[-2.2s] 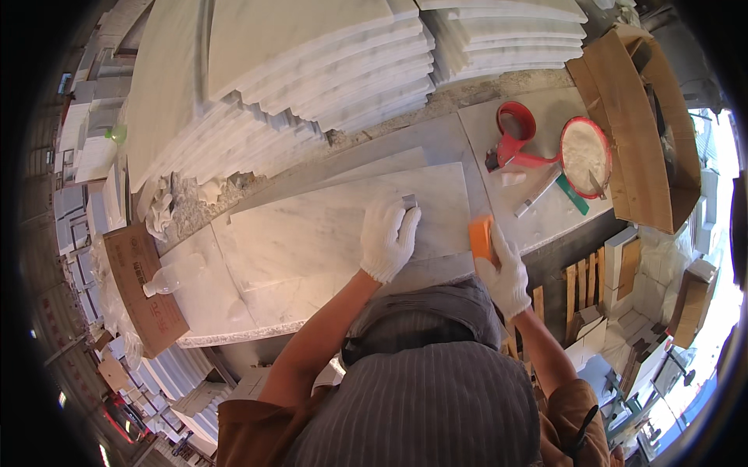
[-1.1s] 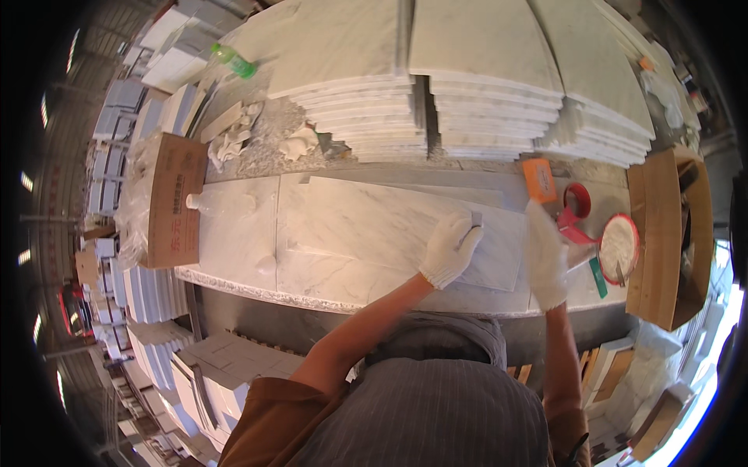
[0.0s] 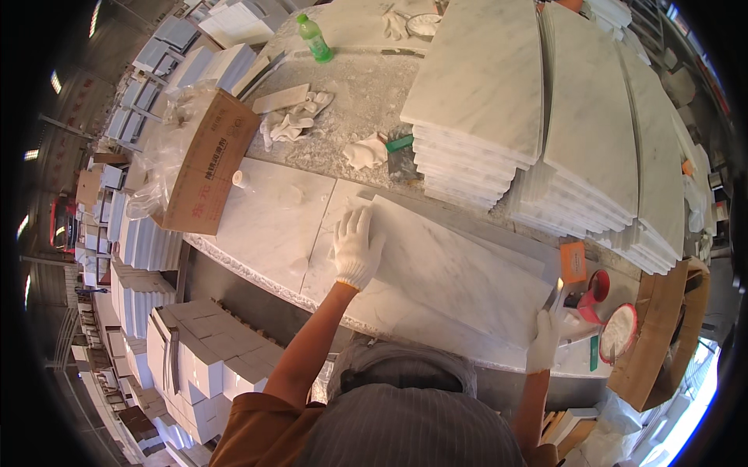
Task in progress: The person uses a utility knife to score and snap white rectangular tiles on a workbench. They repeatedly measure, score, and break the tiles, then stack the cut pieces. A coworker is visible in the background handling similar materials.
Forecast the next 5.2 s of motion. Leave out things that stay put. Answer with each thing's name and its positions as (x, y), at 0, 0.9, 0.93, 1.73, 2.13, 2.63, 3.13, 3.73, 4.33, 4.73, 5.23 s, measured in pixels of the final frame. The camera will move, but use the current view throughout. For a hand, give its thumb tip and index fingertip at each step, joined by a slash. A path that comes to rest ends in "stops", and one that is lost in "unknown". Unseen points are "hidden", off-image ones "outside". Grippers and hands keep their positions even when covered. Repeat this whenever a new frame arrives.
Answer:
white marble tile: (453, 267) (457, 273) (457, 273) (457, 283) (454, 281) (455, 285) (463, 280) (454, 271) (442, 265) stops
metal utility blade: (554, 294) (589, 328) (590, 328) (626, 341) (607, 338) (603, 337) (619, 335) (453, 214) (396, 203) stops
left hand: (384, 234)/(370, 207) (375, 223)/(376, 214) (375, 223)/(376, 213) (350, 215)/(349, 210) (343, 211)/(343, 197) (343, 213)/(343, 200) (364, 219)/(359, 220) (385, 222)/(385, 214) stops
right hand: (544, 314)/(539, 310) (570, 337)/(568, 328) (571, 337)/(569, 329) (614, 354)/(609, 348) (610, 350)/(609, 348) (601, 348)/(602, 341) (613, 355)/(617, 343) (479, 232)/(474, 218) (418, 213)/(415, 200) stops

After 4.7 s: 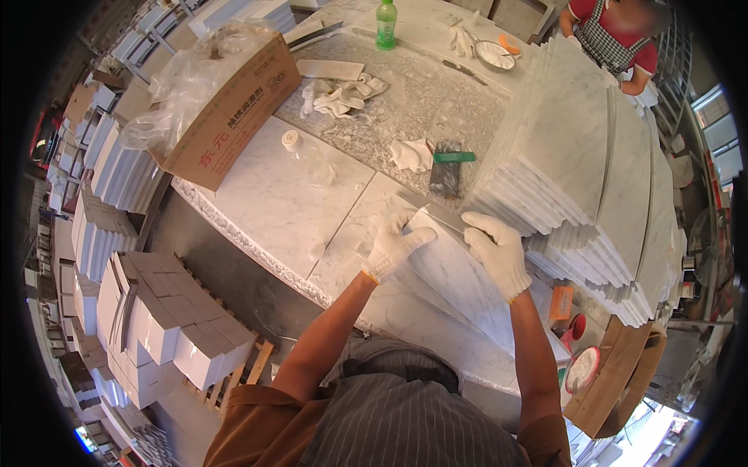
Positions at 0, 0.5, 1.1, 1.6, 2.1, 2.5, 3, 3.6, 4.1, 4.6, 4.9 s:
white marble tile: (467, 283) (467, 282) (467, 282) (468, 284) (468, 285) (467, 287) (465, 287) (462, 287) (470, 304) stops
metal utility blade: (448, 217) (447, 217) (446, 216) (448, 216) (427, 217) (462, 202) (438, 213) (431, 206) (476, 317) (464, 319) (462, 317)
left hand: (430, 234)/(429, 222) (431, 234)/(428, 221) (431, 234)/(426, 220) (430, 237)/(426, 224) (426, 241)/(423, 227) (425, 244)/(421, 230) (421, 248)/(419, 236) (423, 254)/(420, 241) (419, 251)/(418, 248) (422, 251)/(424, 238) (396, 259)/(379, 233)
right hand: (469, 233)/(466, 219) (470, 233)/(469, 217) (469, 234)/(467, 220) (472, 230)/(464, 218) (450, 224)/(442, 217) (476, 223)/(471, 209) (469, 245)/(463, 228) (454, 228)/(445, 216) (491, 321)/(489, 312) (481, 316)/(477, 308) (484, 314)/(478, 304)

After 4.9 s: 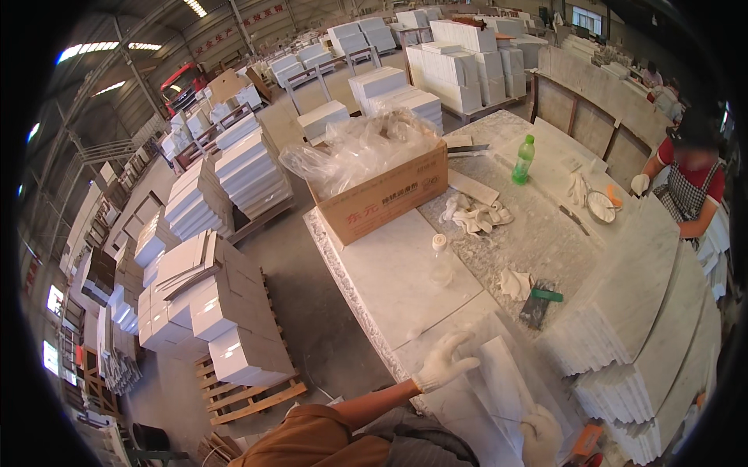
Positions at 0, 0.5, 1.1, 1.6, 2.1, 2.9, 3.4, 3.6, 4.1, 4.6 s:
small translucent glue bottle: (413, 335) (413, 335) (415, 335) hidden hidden (440, 320) (459, 334) (465, 335) (472, 335) (474, 334)
left hand: (476, 360)/(472, 335) (407, 358)/(384, 333) (422, 339)/(415, 329) (431, 323)/(428, 317) (447, 322)/(442, 305) (435, 328)/(437, 307) (440, 333)/(454, 320) (444, 334)/(459, 320) (448, 333)/(466, 320) (450, 332)/(468, 320)
right hand: (525, 422)/(524, 413) (523, 423)/(523, 414) (519, 424)/(521, 414) (523, 423)/(524, 414) (522, 424)/(521, 415) (516, 428)/(518, 425) stops

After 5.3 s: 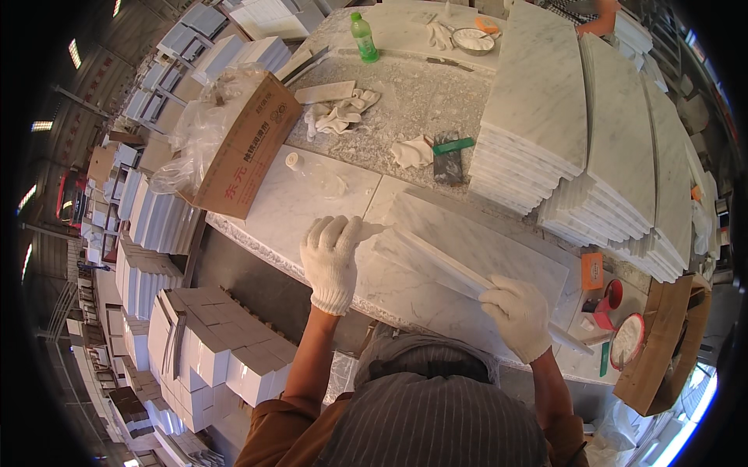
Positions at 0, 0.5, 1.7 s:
left hand: (355, 241)/(358, 219) (354, 241)/(359, 219) (311, 230)/(306, 229)

